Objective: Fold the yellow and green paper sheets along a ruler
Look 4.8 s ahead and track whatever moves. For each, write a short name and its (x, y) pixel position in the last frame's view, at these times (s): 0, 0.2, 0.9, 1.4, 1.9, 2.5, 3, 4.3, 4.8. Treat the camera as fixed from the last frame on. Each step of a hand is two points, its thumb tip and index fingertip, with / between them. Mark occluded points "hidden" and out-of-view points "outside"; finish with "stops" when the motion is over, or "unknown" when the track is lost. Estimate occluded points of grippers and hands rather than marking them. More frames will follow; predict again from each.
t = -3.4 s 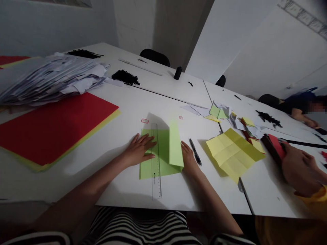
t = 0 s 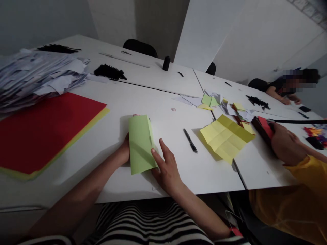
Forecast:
green paper sheet: (142, 145) (153, 142) (159, 140) (161, 142) (161, 141) (147, 150) (142, 148) (147, 144) (148, 145)
clear plastic ruler: hidden (151, 165) (134, 152) (121, 157) (121, 158) (137, 150) (136, 147) (150, 141) (151, 142)
right hand: (156, 165)/(150, 150) (168, 154)/(167, 142) (185, 147)/(181, 144) (189, 146)/(186, 145) (190, 143)/(187, 142) (168, 121)/(166, 121) (158, 137)/(156, 130) (162, 136)/(161, 130) (162, 136)/(161, 130)

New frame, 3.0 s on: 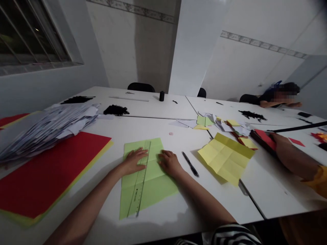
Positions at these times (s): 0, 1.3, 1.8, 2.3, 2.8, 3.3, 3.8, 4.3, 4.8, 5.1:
green paper sheet: (146, 177) (151, 172) (151, 173) (150, 174) (149, 176) (149, 175) (150, 173) stops
clear plastic ruler: (140, 177) (154, 169) (154, 170) (153, 172) (152, 172) (152, 172) stops
left hand: (145, 165)/(149, 156) (152, 162)/(153, 153) (152, 162)/(152, 153) (150, 163)/(151, 154) (149, 163)/(151, 153) (149, 163)/(150, 153) (151, 167)/(152, 153) stops
right hand: (160, 163)/(158, 156) (164, 162)/(163, 156) (164, 162)/(163, 156) (162, 162)/(161, 156) (162, 162)/(161, 156) (162, 162)/(161, 156) (166, 158)/(163, 154) (169, 153)/(168, 149) (171, 152)/(170, 148) (171, 150)/(171, 147)

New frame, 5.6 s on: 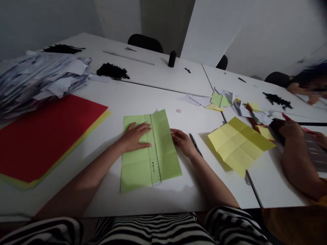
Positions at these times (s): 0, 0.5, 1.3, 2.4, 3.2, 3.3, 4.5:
green paper sheet: (151, 150) (149, 151) (151, 150) (150, 151) (139, 158) (139, 158) (139, 155)
clear plastic ruler: (152, 149) (152, 150) (153, 148) (152, 149) (148, 158) hidden hidden
right hand: (171, 135)/(168, 131) (168, 142)/(163, 136) (167, 141)/(161, 136) (166, 143)/(159, 139) (155, 142)/(149, 131) (155, 142)/(149, 131) (170, 191)/(156, 183)

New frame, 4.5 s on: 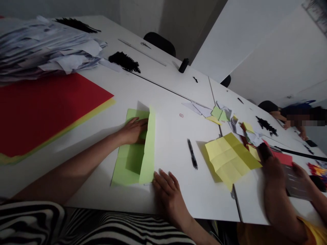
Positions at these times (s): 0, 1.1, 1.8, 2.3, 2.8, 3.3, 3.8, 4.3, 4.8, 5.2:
green paper sheet: (137, 150) (136, 154) (137, 153) (136, 151) (135, 151) (136, 150) (138, 148) (137, 148) (138, 145) (155, 154)
left hand: (145, 141)/(153, 127) (145, 144)/(152, 127) (145, 145)/(149, 128) (143, 139)/(150, 124) (140, 138)/(149, 125) (140, 137)/(148, 125) (140, 133)/(150, 122) (138, 131)/(150, 122) (139, 131)/(147, 123) (158, 142)/(164, 129)
right hand: (162, 192)/(150, 181) (156, 125)/(153, 125) (155, 117)/(152, 115) (154, 131)/(152, 124) (155, 121)/(152, 120) (156, 129)/(152, 123) (159, 149)/(153, 145) (160, 173)/(153, 170) (166, 191)/(159, 183) (168, 146)/(177, 129)

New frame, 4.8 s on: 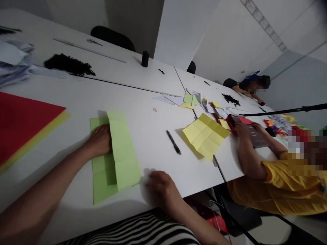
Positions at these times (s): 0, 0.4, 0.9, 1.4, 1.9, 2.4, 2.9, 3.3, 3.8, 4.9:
green paper sheet: (115, 157) (135, 159) (140, 157) (144, 152) (144, 149) (144, 149) (143, 149) (144, 150) (144, 155) (143, 151)
clear plastic ruler: hidden hidden (130, 162) (130, 157) (135, 153) (137, 152) (135, 151) (137, 151) (135, 156) (135, 154)
left hand: (112, 141)/(119, 131) (136, 146)/(140, 131) (126, 151)/(127, 137) (128, 152)/(128, 137) (134, 151)/(132, 136) (136, 150)/(134, 135) (134, 148)/(133, 135) (133, 148)/(133, 134) stops
right hand: (153, 189)/(145, 185) (142, 146)/(150, 127) (153, 138)/(149, 135) (162, 136)/(158, 133) (164, 136)/(158, 130) (164, 136)/(158, 130) (163, 134)/(158, 130) (163, 134)/(157, 129) (162, 135)/(156, 132) (161, 132)/(157, 130)

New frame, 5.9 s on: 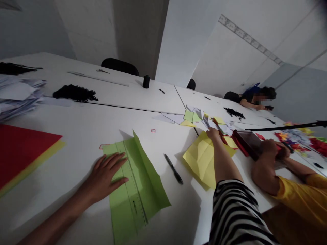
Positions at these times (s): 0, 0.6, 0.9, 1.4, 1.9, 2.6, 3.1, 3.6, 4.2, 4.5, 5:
clear plastic ruler: (132, 185) (130, 186) (130, 185) (131, 183) (132, 183) (132, 187) (129, 193) (132, 190) (135, 186) stops
folded white paper piece: (174, 118) (170, 118) (171, 119) (201, 113) (257, 150) (235, 169) stops
left hand: (127, 180)/(128, 160) (125, 181)/(127, 160) (125, 180)/(128, 161) (126, 179)/(127, 160) (127, 178)/(128, 160) (127, 180)/(128, 162) (127, 185)/(129, 166) (128, 185)/(130, 166) (130, 183)/(133, 166) stops

